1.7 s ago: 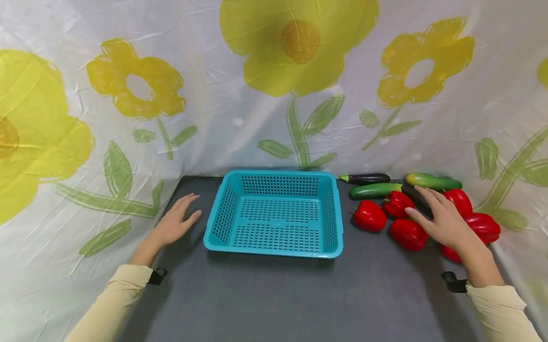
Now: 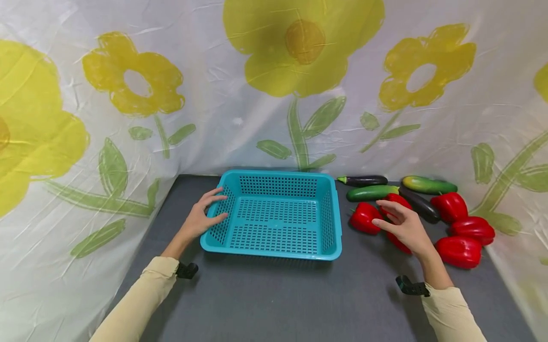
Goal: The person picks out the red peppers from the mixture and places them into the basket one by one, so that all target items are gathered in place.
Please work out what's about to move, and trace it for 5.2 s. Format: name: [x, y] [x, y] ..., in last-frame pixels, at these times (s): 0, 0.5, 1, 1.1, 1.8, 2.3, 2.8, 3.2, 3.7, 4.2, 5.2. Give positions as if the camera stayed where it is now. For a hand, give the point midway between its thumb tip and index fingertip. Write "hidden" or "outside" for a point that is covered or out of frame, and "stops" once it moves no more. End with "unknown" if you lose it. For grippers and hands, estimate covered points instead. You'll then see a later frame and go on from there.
red bell pepper: [366, 219] [366, 219] [366, 219] [366, 219] [364, 218] [362, 215] [364, 219] [369, 216] [371, 217] [366, 211] [336, 189]
right hand: [364, 211] [354, 207] [350, 209] [349, 210] [349, 211] [352, 205] [358, 205] [361, 205] [363, 206] [361, 202] [330, 182]

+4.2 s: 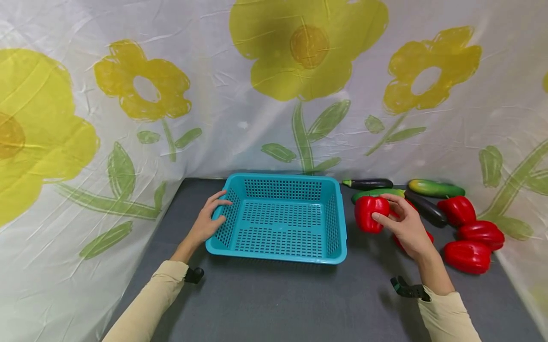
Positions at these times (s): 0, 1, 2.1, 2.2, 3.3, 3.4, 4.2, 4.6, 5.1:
red bell pepper: [372, 214] [341, 192] [308, 191] [306, 190] [288, 194] [285, 194] [269, 206] [265, 209] [261, 207]
right hand: [366, 205] [335, 185] [301, 182] [299, 181] [281, 184] [279, 184] [261, 197] stops

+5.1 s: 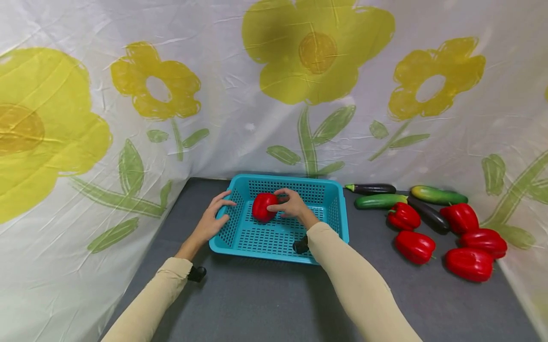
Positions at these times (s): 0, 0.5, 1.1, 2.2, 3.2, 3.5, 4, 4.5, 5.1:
right hand: [262, 200] [264, 199] [260, 199] [268, 193] [304, 192] [318, 191] [348, 194] [380, 194] [405, 205]

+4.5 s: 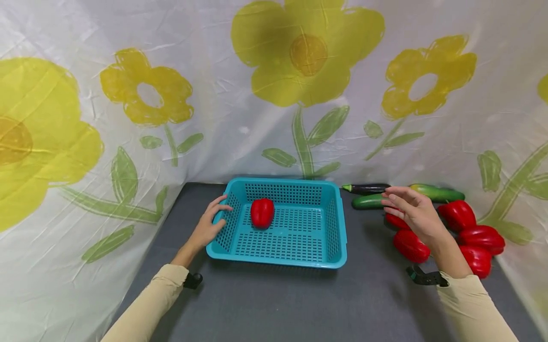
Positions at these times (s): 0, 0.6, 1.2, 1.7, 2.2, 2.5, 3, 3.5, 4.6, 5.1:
red bell pepper: [413, 246] [413, 246] [413, 246] [413, 246] [413, 246] [413, 246] [412, 235] [404, 226] [386, 216] [372, 206]
right hand: [376, 194] [402, 204] [411, 223] [404, 233] [399, 236] [399, 237] [402, 228] [394, 220] [381, 211] [369, 199]

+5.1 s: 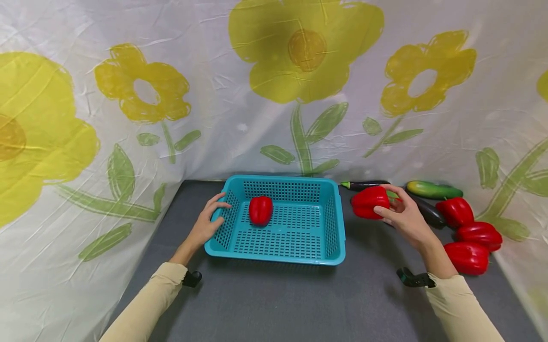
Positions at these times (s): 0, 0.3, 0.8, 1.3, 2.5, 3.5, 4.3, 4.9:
red bell pepper: [371, 203] [365, 200] [356, 198] [344, 192] [321, 186] [297, 190] [287, 193] [286, 200]
right hand: [368, 196] [359, 191] [347, 189] [337, 183] [314, 180] [292, 181] [281, 185] [278, 191]

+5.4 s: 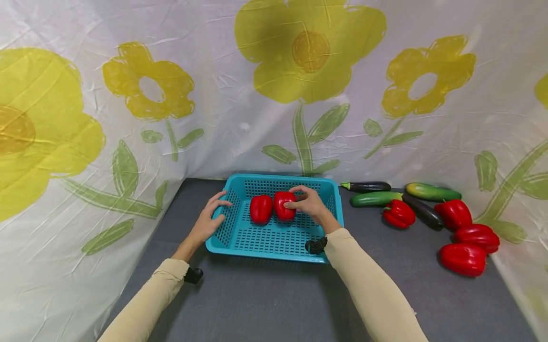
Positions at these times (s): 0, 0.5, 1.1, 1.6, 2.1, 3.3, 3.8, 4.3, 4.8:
right hand: [278, 198] [278, 201] [278, 201] [281, 198] [287, 192] [319, 188] [339, 188] [358, 195] [383, 200]

